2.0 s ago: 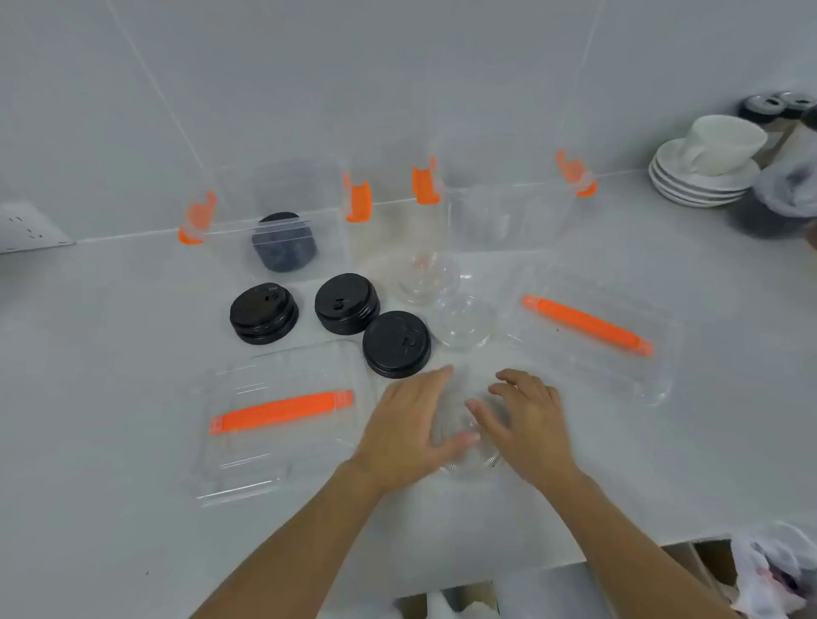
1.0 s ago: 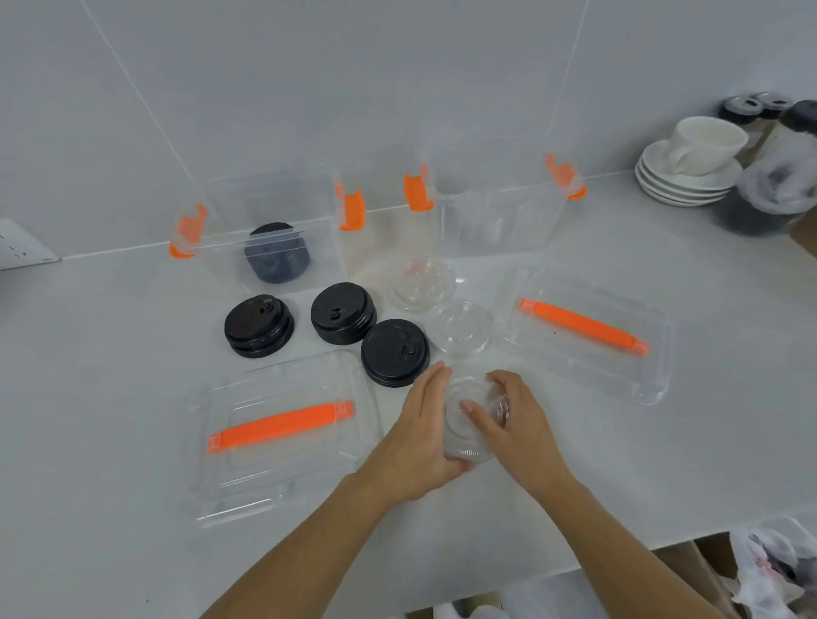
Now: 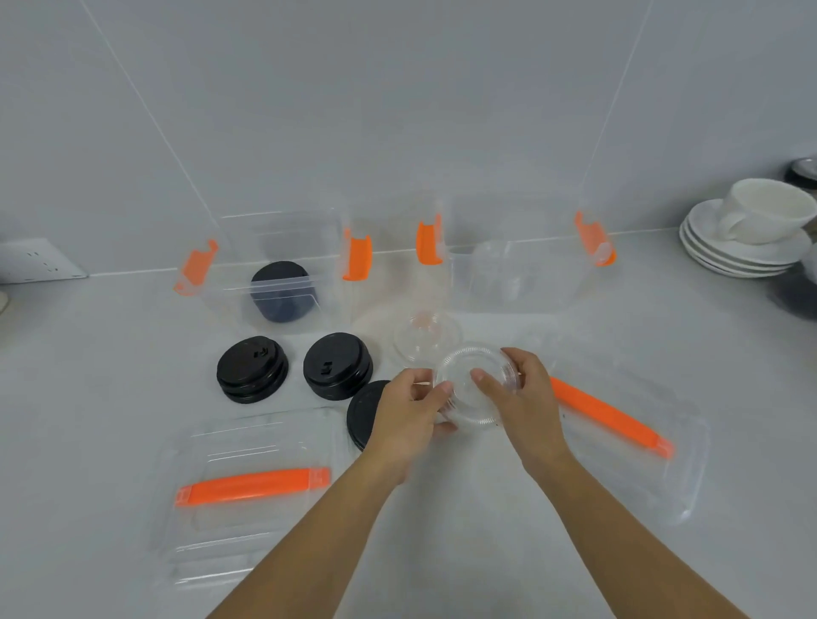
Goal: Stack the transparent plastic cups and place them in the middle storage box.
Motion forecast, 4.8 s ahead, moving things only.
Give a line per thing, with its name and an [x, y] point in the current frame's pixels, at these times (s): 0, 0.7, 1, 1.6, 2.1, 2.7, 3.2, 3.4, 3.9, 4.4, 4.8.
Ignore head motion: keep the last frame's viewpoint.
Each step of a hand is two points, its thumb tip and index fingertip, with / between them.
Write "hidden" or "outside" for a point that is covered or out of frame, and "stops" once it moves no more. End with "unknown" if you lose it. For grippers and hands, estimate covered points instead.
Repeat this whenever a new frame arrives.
stack of clear plastic cup lids: [474, 383] [454, 379] [457, 392] [454, 392] [458, 381] [429, 310] [418, 319] [418, 319] [420, 329] stops
stack of clear plastic cup lids: [461, 405] [461, 405] [461, 405] [461, 405] [465, 396] [431, 324] hidden hidden hidden hidden hidden
left hand: [446, 384]/[444, 379] [427, 380]/[436, 389] [425, 388]/[426, 395] [447, 402]/[427, 376] [461, 396]/[427, 362] [433, 316]/[405, 328] [409, 313]/[406, 327] [408, 317]/[397, 327] [409, 327]/[395, 330] [407, 336]/[404, 331] [409, 330]/[409, 331]
right hand: [473, 370]/[495, 348] [466, 363]/[488, 377] [459, 378]/[494, 378] [445, 387]/[466, 373] [454, 377]/[454, 357] [434, 303]/[431, 296] [421, 305]/[424, 311] [422, 309]/[427, 319] [425, 317]/[431, 317] [408, 321]/[426, 320] [405, 320]/[424, 318]

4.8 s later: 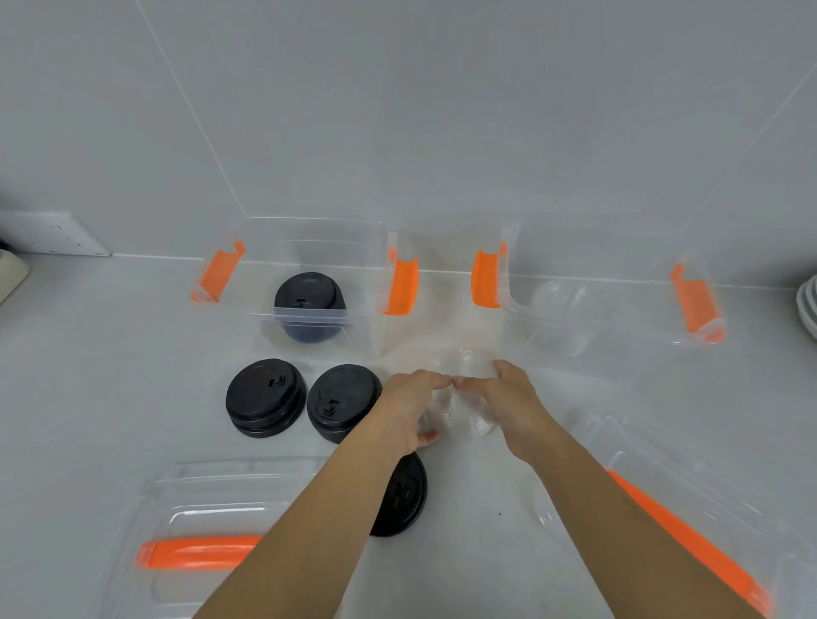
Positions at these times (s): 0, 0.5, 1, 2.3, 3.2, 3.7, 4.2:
stack of clear plastic cup lids: [460, 385] [467, 367] [598, 229] [573, 290] [574, 297] [571, 290] [571, 290]
stack of clear plastic cup lids: [461, 410] [464, 401] [603, 268] hidden hidden hidden hidden
left hand: [450, 383]/[449, 381] [454, 347]/[437, 351] [590, 209]/[577, 218] [562, 279]/[551, 283] [565, 281]/[547, 276] [570, 154]/[545, 133] [384, 279]/[313, 206]
right hand: [448, 376]/[466, 362] [460, 356]/[469, 340] [603, 210]/[600, 200] [570, 277]/[575, 277] [570, 287]/[579, 272] [647, 161]/[664, 126] [483, 277]/[555, 151]

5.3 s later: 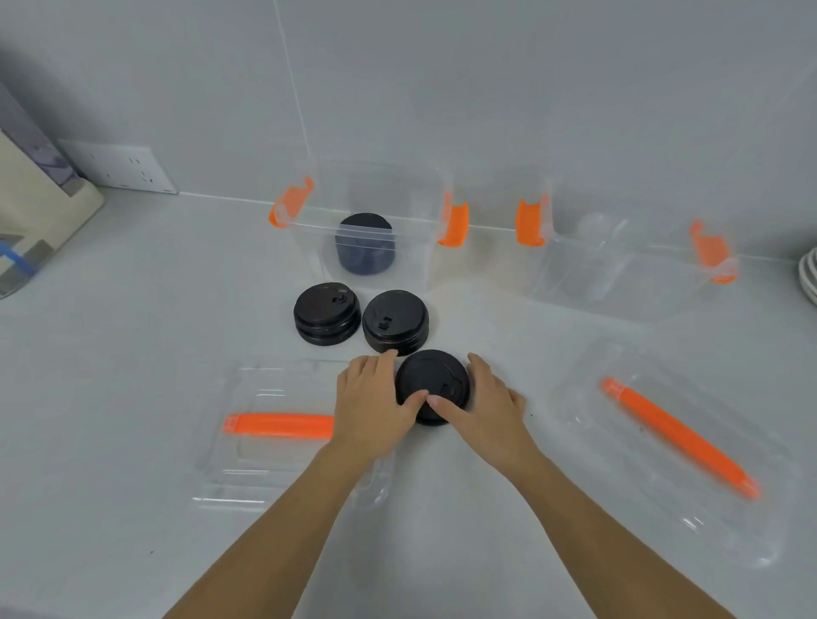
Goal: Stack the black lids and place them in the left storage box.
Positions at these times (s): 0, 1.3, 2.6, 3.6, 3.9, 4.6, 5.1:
stack of black cup lids: [431, 385] [415, 300] [396, 311] [390, 298] [342, 277] [305, 280] [311, 286]
stack of black cup lids: [396, 322] [396, 322] [396, 322] [390, 325] [343, 305] [305, 305] [311, 310]
left hand: [425, 380]/[396, 342] [406, 306]/[395, 284] [388, 304]/[384, 306] [387, 294]/[380, 295] [336, 270]/[335, 277] [297, 270]/[295, 278] [302, 278]/[298, 282]
right hand: [430, 390]/[466, 350] [424, 296]/[435, 266] [400, 299]/[411, 301] [389, 283]/[397, 280] [342, 261]/[350, 255] [302, 264]/[317, 259] [304, 272]/[323, 280]

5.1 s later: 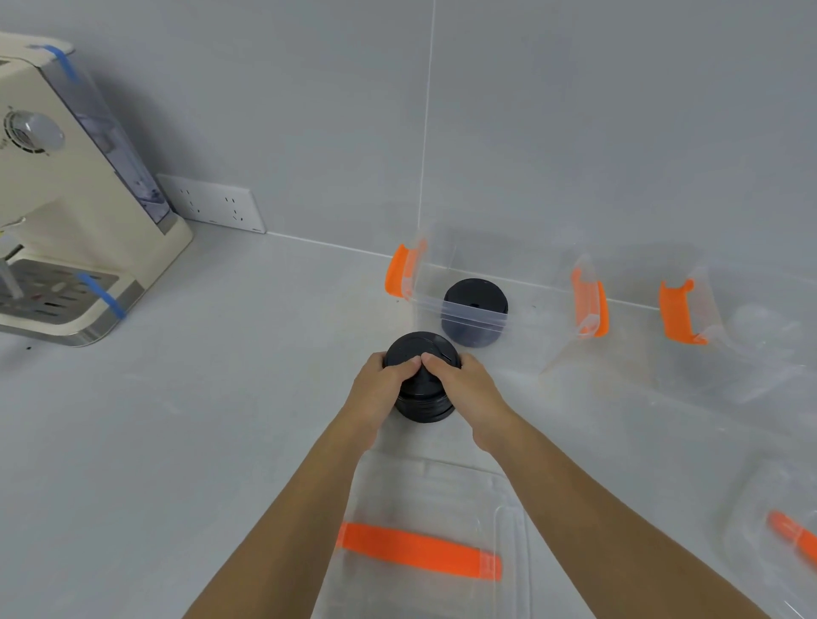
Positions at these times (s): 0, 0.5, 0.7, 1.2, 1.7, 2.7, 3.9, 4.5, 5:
stack of black cup lids: [423, 362] [426, 364] [425, 363] [428, 336] [510, 212] [481, 263] [474, 272] stops
stack of black cup lids: [424, 392] [427, 395] [426, 395] [427, 374] [504, 260] [480, 292] hidden hidden hidden
stack of black cup lids: [425, 408] [426, 411] [425, 411] [428, 393] [513, 275] [487, 300] hidden hidden hidden
left hand: [418, 356]/[405, 354] [424, 358]/[414, 352] [425, 355]/[413, 353] [427, 335]/[409, 322] [516, 210]/[486, 201] [487, 251]/[489, 256] [472, 232]/[454, 263] [462, 240]/[470, 281] [471, 240]/[484, 274]
right hand: [423, 351]/[434, 356] [424, 362]/[433, 358] [426, 360]/[432, 357] [433, 334]/[435, 317] [526, 206]/[528, 201] [481, 259]/[482, 264] [502, 237]/[514, 253] [502, 236]/[504, 276] [497, 245]/[492, 292]

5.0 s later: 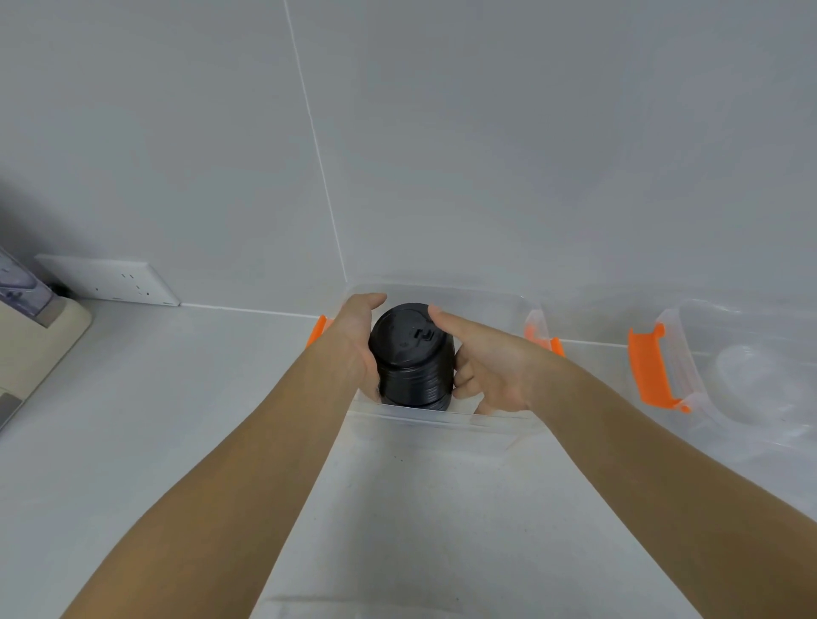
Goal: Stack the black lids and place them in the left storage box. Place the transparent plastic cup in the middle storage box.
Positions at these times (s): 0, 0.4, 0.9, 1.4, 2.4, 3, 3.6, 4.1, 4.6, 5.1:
left hand: [400, 305]/[420, 345] [393, 317]/[409, 347] [417, 329]/[420, 344] [412, 320]/[421, 340] [384, 269]/[371, 292] [397, 290]/[398, 326] [398, 292]/[396, 319] [432, 243]/[383, 191] [636, 385]/[548, 258] outside/[779, 288]
right hand: [429, 311]/[438, 356] [419, 302]/[426, 326] [423, 337]/[423, 351] [421, 349]/[419, 344] [423, 304]/[434, 314] [436, 327]/[430, 334] [433, 314]/[435, 332] [487, 244]/[531, 182] [695, 400]/outside outside

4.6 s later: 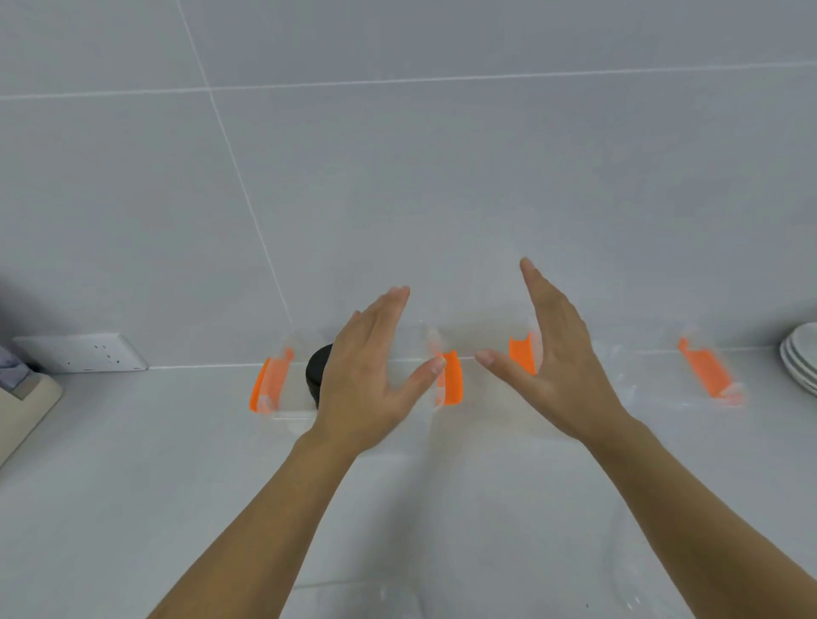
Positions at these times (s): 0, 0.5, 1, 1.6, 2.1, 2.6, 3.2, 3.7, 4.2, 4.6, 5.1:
left hand: [447, 349]/[406, 285] [614, 349]/[553, 289] [662, 331]/[595, 288] [600, 329]/[564, 341] [574, 369]/[587, 364] [583, 362]/[559, 363] [578, 360]/[555, 360] [603, 311]/[561, 305] [708, 315]/[648, 258] [765, 433]/[724, 365] [701, 516]/[645, 439]
right hand: [475, 351]/[518, 255] [681, 350]/[714, 263] [687, 333]/[687, 286] [614, 329]/[613, 339] [605, 354]/[602, 359] [608, 359]/[606, 365] [608, 353]/[604, 360] [621, 319]/[622, 316] [741, 300]/[780, 229] outside outside

